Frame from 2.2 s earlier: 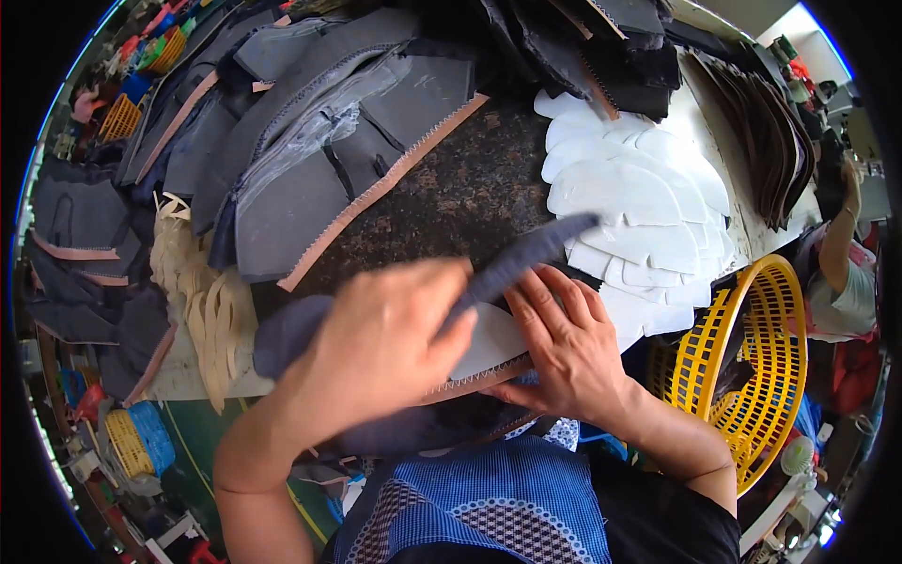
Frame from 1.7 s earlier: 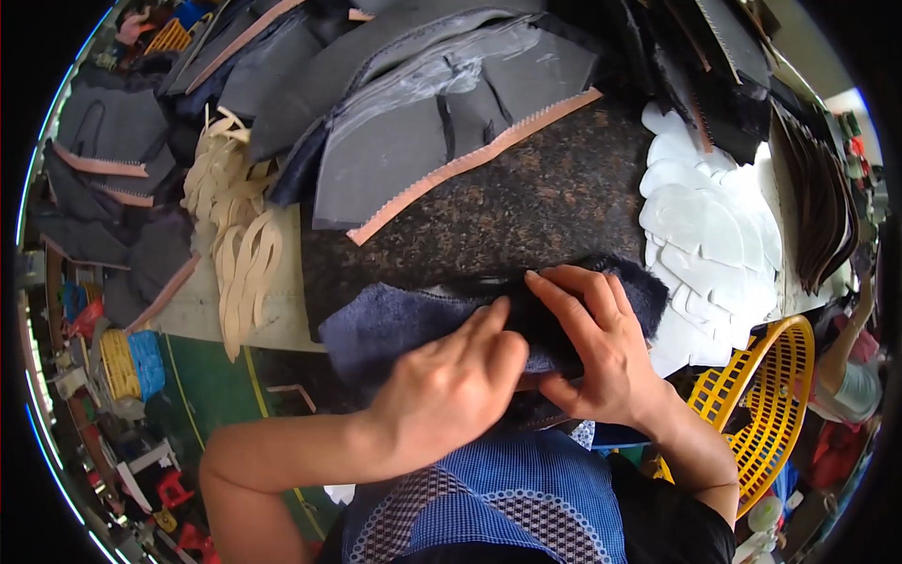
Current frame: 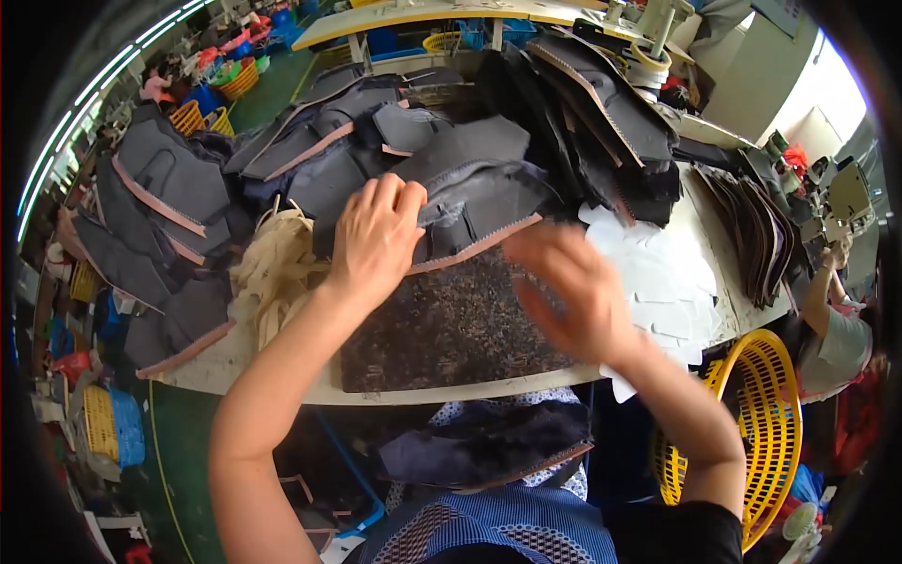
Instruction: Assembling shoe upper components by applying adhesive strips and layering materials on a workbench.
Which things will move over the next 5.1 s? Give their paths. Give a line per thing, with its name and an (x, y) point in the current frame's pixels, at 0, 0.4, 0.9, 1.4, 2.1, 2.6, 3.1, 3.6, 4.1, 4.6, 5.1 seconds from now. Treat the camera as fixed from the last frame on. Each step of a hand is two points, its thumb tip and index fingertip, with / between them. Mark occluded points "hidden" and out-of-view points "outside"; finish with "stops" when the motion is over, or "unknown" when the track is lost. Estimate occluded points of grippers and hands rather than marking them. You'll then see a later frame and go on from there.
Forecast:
grey shoe upper with navy fur lining: (458, 204) (432, 320) (509, 397) (438, 351) (438, 351) (438, 351) (453, 351) (455, 364) (455, 376) (462, 391) (463, 380)
grey shoe upper with navy fur lining: hidden hidden (478, 234) (479, 222) (479, 205) stops
beige foam strip: hidden hidden hidden hidden (284, 338) (419, 160) (508, 342) (430, 363) (449, 361) (468, 365) (468, 357)
left hand: (411, 227)/(413, 202) (372, 314)/(375, 305) (422, 387)/(442, 356) (221, 374)/(218, 368) (251, 367)/(258, 362) (250, 373)/(226, 359) (425, 373)/(411, 337) (412, 370)/(417, 348) (405, 382)/(415, 349) (451, 384)/(453, 345) (452, 369)/(458, 329)
right hand: (528, 301)/(513, 266) (490, 344)/(447, 282) (501, 200)/(487, 190) (365, 286)/(336, 275) (254, 341)/(248, 331) (364, 101)/(350, 115) (501, 340)/(502, 337) (432, 361)/(449, 340) (468, 341)/(471, 325) (493, 353)/(489, 322) (511, 343)/(513, 332)

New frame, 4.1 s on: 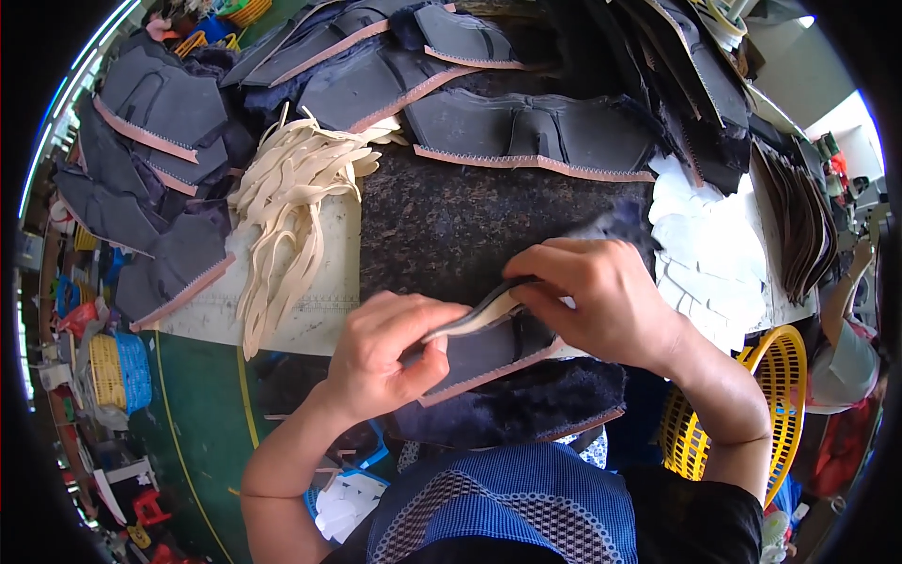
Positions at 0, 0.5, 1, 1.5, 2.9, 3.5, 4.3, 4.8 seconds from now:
grey shoe upper with navy fur lining: (507, 338) (510, 354) (512, 340) (536, 314) (598, 290) stops
beige foam strip: (490, 310) (511, 316) (510, 306) (500, 264) hidden (485, 232) stops
white notched heel stiffener: hidden hidden hidden hidden (800, 232) (563, 418) (492, 284) (494, 301)
left hand: (444, 341)/(462, 302) (498, 345)/(504, 296) (498, 325)/(510, 276) (491, 278)/(533, 245) (721, 225)/(721, 168) (528, 401)/(522, 387) (441, 265)/(424, 291) (464, 362)/(483, 273)
right hand: (527, 297)/(532, 277) (550, 311)/(551, 274) (572, 302)/(575, 289) (575, 275)/(594, 235) (804, 254)/(801, 259) (591, 425)/(595, 411) (544, 254)/(550, 278) (526, 345)/(506, 274)

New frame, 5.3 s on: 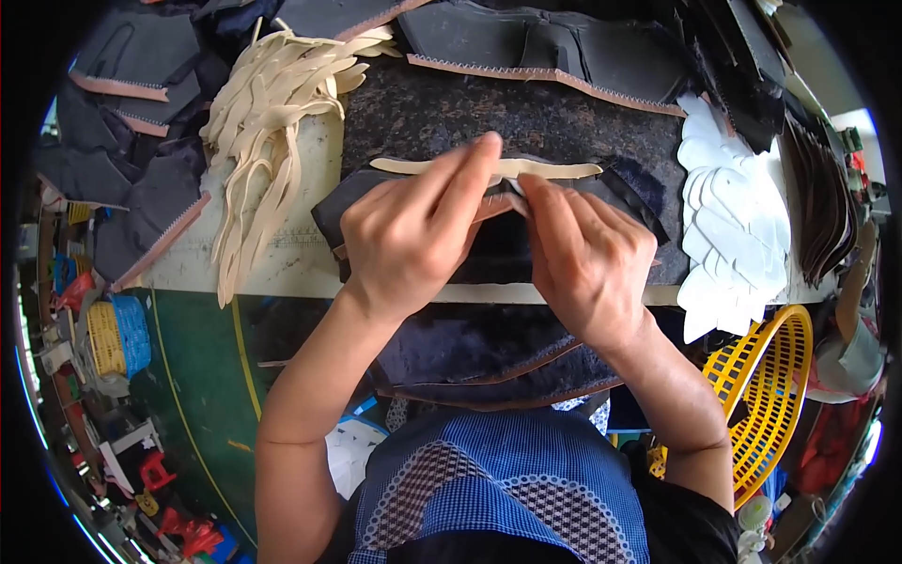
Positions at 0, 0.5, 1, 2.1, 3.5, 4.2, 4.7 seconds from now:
grey shoe upper with navy fur lining: (493, 211) (517, 82) (511, 237) (499, 256) (495, 354) (504, 362) (504, 362)
grey shoe upper with navy fur lining: (547, 49) (547, 49) (547, 49) (547, 49) (553, 54) (524, 235) (524, 235)
beige foam strip: (493, 168) (499, 16) (495, 211) hidden hidden hidden hidden
white notched heel stiffener: (505, 197) (557, 84) (494, 272) hidden hidden hidden hidden
left hand: (503, 195)/(492, 160) (472, 159)/(538, 128) (527, 108)/(503, 77) (456, 310)/(474, 281) (540, 27)/outside (228, 246)/(214, 233) (255, 275)/(229, 270)
right hand: (528, 210)/(539, 184) (636, 184)/(614, 103) (535, 305)/(529, 268) (548, 304)/(525, 213) (594, 405)/(564, 374) (437, 204)/(395, 178) (259, 254)/(249, 245)

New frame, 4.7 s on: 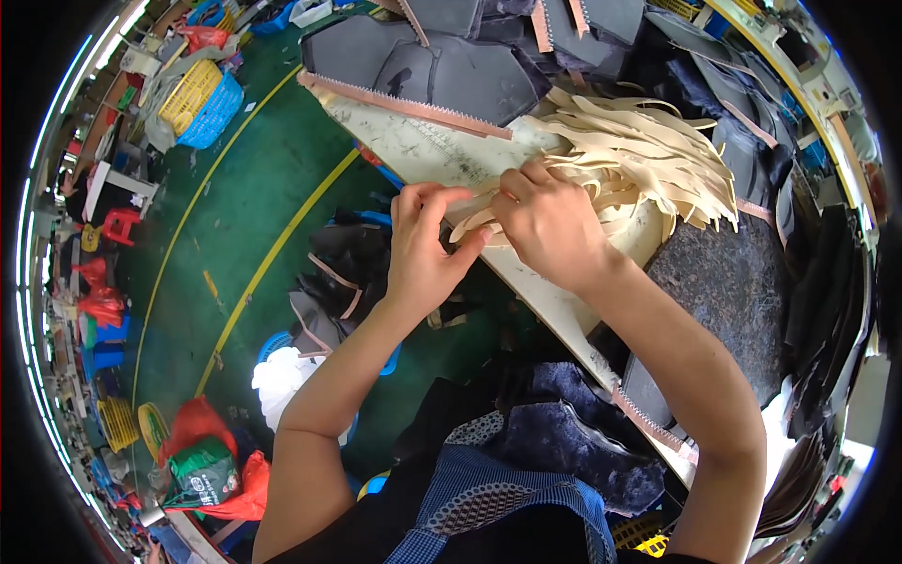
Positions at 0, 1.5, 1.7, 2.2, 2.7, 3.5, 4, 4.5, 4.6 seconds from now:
grey shoe upper with navy fur lining: (655, 395) (655, 395) (655, 395) (655, 395) (655, 395) (632, 411) (642, 415) (623, 413) (627, 414)
beige foam strip: hidden (588, 184) (602, 193) (702, 201) (834, 359) (699, 406) (703, 399) (693, 405) (697, 408)
left hand: (482, 232)/(467, 204) (545, 150)/(540, 150) (544, 142)/(537, 137) (494, 146)/(491, 149) (485, 167)/(447, 130) (665, 410)/(691, 372) (676, 388)/(682, 372) (658, 409)/(711, 363) (661, 417)/(701, 378)
right hand: (509, 225)/(510, 211) (593, 197)/(591, 178) (608, 209)/(605, 192) (763, 215)/(750, 201) (855, 356)/(842, 351) (700, 420)/(699, 413) (710, 412)/(723, 407) (696, 418)/(726, 388) (705, 423)/(726, 399)

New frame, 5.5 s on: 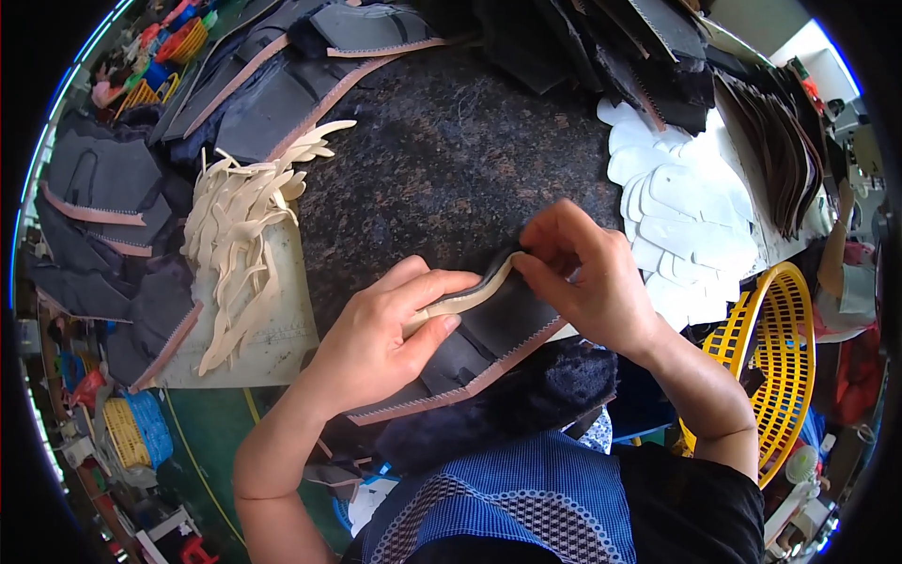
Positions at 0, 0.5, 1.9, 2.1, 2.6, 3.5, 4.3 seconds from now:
grey shoe upper with navy fur lining: (472, 338) (450, 299) (450, 299) (450, 299) (436, 275) (402, 171) (466, 305)
beige foam strip: (472, 296) hidden (410, 252) (410, 252) (405, 243) (382, 138) (511, 247)
white notched heel stiffener: hidden (688, 192) (427, 290) (431, 298) (417, 268) (403, 185) (476, 324)
left hand: (453, 325)/(468, 283) (509, 254)/(546, 201) (365, 285)/(359, 304) (374, 297)/(348, 310) (411, 321)/(390, 257) (399, 289)/(402, 264) (484, 255)/(459, 239)
right hand: (528, 263)/(527, 243) (720, 193)/(718, 189) (477, 245)/(485, 259) (486, 253)/(504, 262) (462, 297)/(429, 251) (507, 263)/(454, 220) (526, 351)/(529, 282)

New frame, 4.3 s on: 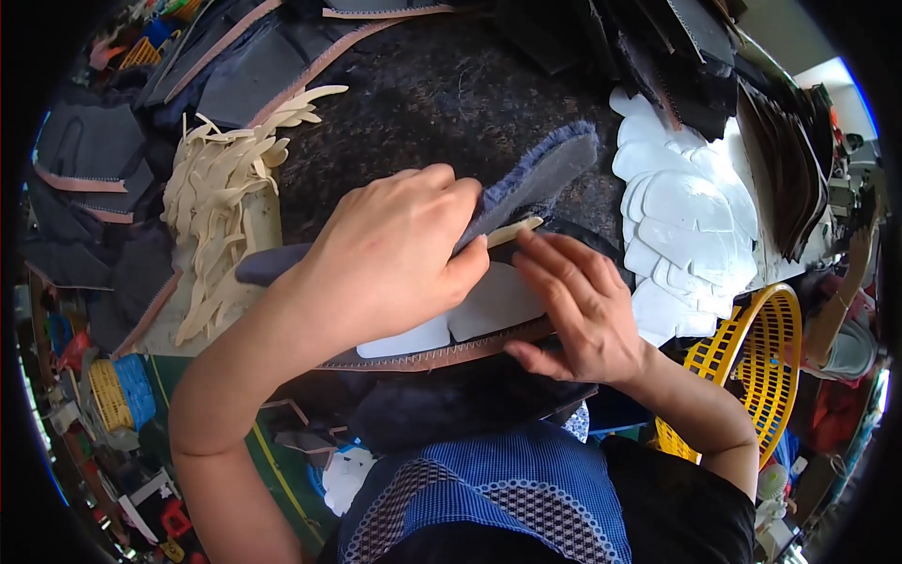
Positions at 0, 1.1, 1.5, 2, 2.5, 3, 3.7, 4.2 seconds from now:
grey shoe upper with navy fur lining: (451, 289) (425, 306) (434, 310) (464, 389) (474, 390) stops
grey shoe upper with navy fur lining: (388, 2) (388, 2) (388, 2) outside (279, 7) (432, 281) stops
beige foam strip: hidden hidden hidden hidden hidden hidden (187, 280) (177, 144)
left hand: (473, 243)/(448, 222) (326, 288)/(350, 264) (291, 292)/(338, 275) (361, 6)/outside (253, 9)/(227, 6) (244, 318)/(215, 306) (200, 304)/(176, 282) (198, 294)/(142, 295)
right hand: (508, 346)/(520, 274) (486, 310)/(433, 270) (515, 312)/(477, 275) (525, 424)/(506, 396) (611, 288)/(590, 248) (373, 254)/(320, 235) (191, 267)/(174, 268) (147, 136)/(156, 152)

